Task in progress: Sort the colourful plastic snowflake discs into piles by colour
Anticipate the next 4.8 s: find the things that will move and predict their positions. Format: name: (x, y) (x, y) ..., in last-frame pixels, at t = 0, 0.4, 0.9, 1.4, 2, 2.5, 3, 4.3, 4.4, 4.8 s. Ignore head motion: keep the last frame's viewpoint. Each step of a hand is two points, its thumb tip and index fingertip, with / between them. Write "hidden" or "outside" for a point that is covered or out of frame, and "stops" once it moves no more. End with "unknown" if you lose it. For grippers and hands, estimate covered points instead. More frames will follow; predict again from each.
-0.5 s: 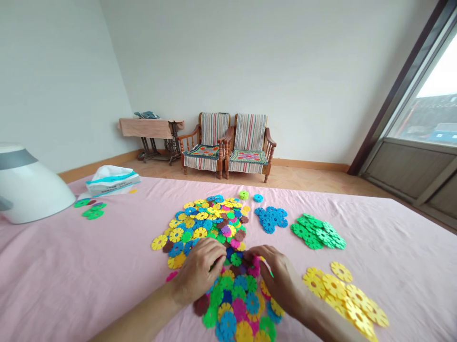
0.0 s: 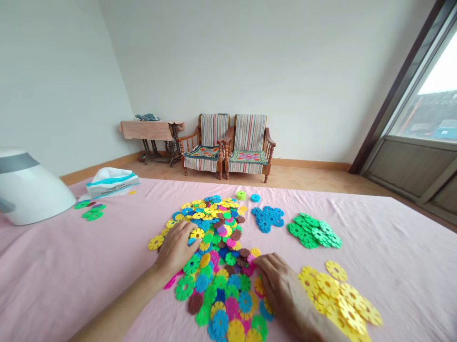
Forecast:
yellow snowflake disc: (197, 234) (219, 231) (266, 219) stops
left hand: (197, 237)/(197, 232) (218, 227)/(218, 227) (253, 212)/(257, 210) (218, 195)/(217, 192) (221, 218)/(222, 213) (226, 211)/(228, 204) unknown

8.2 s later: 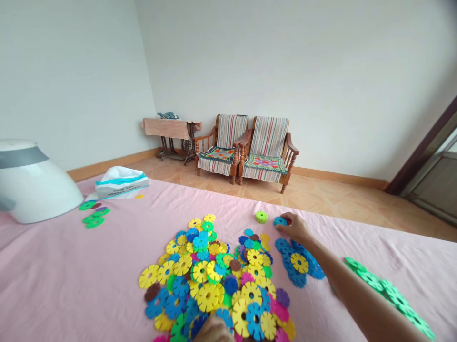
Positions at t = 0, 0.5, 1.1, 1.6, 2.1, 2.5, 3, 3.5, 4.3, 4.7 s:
blue snowflake disc: hidden hidden hidden hidden hidden hidden (256, 274) (280, 245) (280, 219) (280, 220)
right hand: (278, 224)/(279, 220) (244, 246)/(239, 239) (256, 300)/(245, 293) (274, 306)/(262, 308) (272, 303)/(261, 305) (272, 298)/(262, 301) (261, 293)/(256, 258) (279, 255)/(278, 239) (278, 222)/(278, 216) (278, 224)/(278, 216)

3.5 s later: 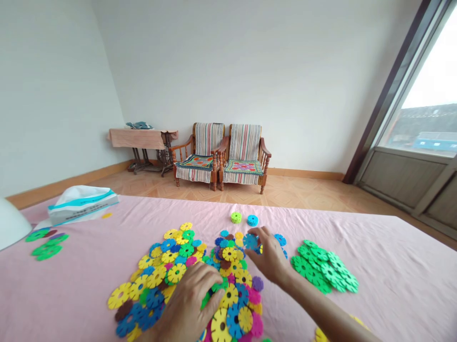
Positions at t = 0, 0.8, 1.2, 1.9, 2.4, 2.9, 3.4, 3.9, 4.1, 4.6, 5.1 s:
blue snowflake disc: (251, 241) (253, 218) (253, 219) (253, 220) (253, 220) (251, 221) (251, 221) (254, 239) stops
left hand: (222, 286)/(226, 288) (221, 293)/(228, 288) (221, 293)/(229, 287) (221, 295)/(228, 288) (220, 294)/(228, 288) (221, 294)/(228, 287) (220, 296)/(228, 287) (221, 293)/(230, 287) (222, 292)/(228, 290) (195, 261)/(197, 260) (187, 247)/(186, 255)
right hand: (249, 250)/(247, 236) (251, 221)/(251, 216) (252, 223)/(252, 216) (255, 226)/(254, 213) (258, 226)/(255, 216) (257, 228)/(245, 213) (256, 227)/(246, 213) (245, 293)/(232, 269) (241, 339)/(229, 296) (244, 338)/(231, 307) (247, 339)/(234, 309)

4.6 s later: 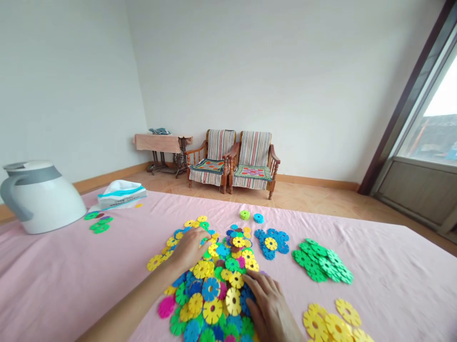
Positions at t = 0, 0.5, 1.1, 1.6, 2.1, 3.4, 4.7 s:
yellow snowflake disc: (271, 243) (271, 243) (271, 243) (271, 243) hidden (307, 271) hidden
yellow snowflake disc: hidden hidden (250, 257) (250, 257) (287, 258) hidden hidden
left hand: (211, 243)/(212, 243) (204, 234)/(203, 239) (273, 290)/(274, 298) (248, 258)/(251, 265) (286, 256)/(288, 258) (304, 271)/(310, 264) (317, 329)/(317, 314)
right hand: (248, 301)/(239, 279) (251, 301)/(242, 279) (345, 254)/(344, 248) (349, 261)/(345, 255) (349, 259)/(344, 254) stops

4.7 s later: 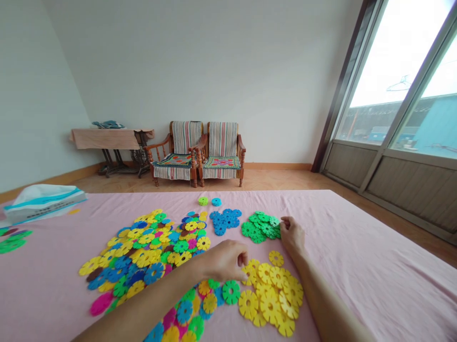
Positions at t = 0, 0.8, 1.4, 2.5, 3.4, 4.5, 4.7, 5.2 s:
green snowflake disc: (231, 292) (254, 229) hidden hidden hidden hidden hidden hidden
yellow snowflake disc: hidden hidden (179, 280) hidden (233, 257) hidden hidden hidden
left hand: (246, 281)/(248, 269) (253, 233)/(254, 227) (197, 229)/(203, 224) (226, 251)/(231, 251) (232, 251)/(233, 250) (164, 262)/(166, 264) (161, 259)/(164, 262) (159, 258)/(162, 262)
right hand: (284, 223)/(281, 219) (283, 223)/(281, 219) (283, 224)/(281, 220) (283, 223)/(281, 220) (283, 223)/(281, 220) (198, 262)/(190, 257) (183, 272)/(177, 261) (180, 270)/(180, 257)

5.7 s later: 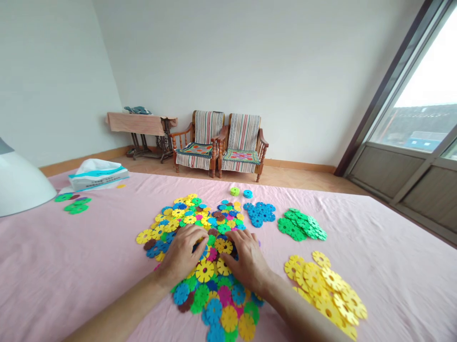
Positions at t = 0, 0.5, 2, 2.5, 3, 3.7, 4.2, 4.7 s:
yellow snowflake disc: (226, 247) (239, 239) hidden hidden hidden hidden hidden hidden
yellow snowflake disc: (224, 266) (224, 266) (271, 259) hidden hidden hidden hidden hidden
blue snowflake disc: (243, 261) (243, 261) (243, 261) (243, 261) (243, 260) (257, 221) hidden hidden
blue snowflake disc: (244, 242) (244, 242) (244, 242) (244, 242) (244, 242) (244, 242) (246, 236) (266, 211)
right hand: (224, 255)/(225, 239) (241, 239)/(235, 234) (268, 248)/(268, 256) (280, 258)/(276, 261) (253, 265)/(240, 258) (260, 220)/(258, 222) (248, 237)/(246, 241) (261, 211)/(259, 208)

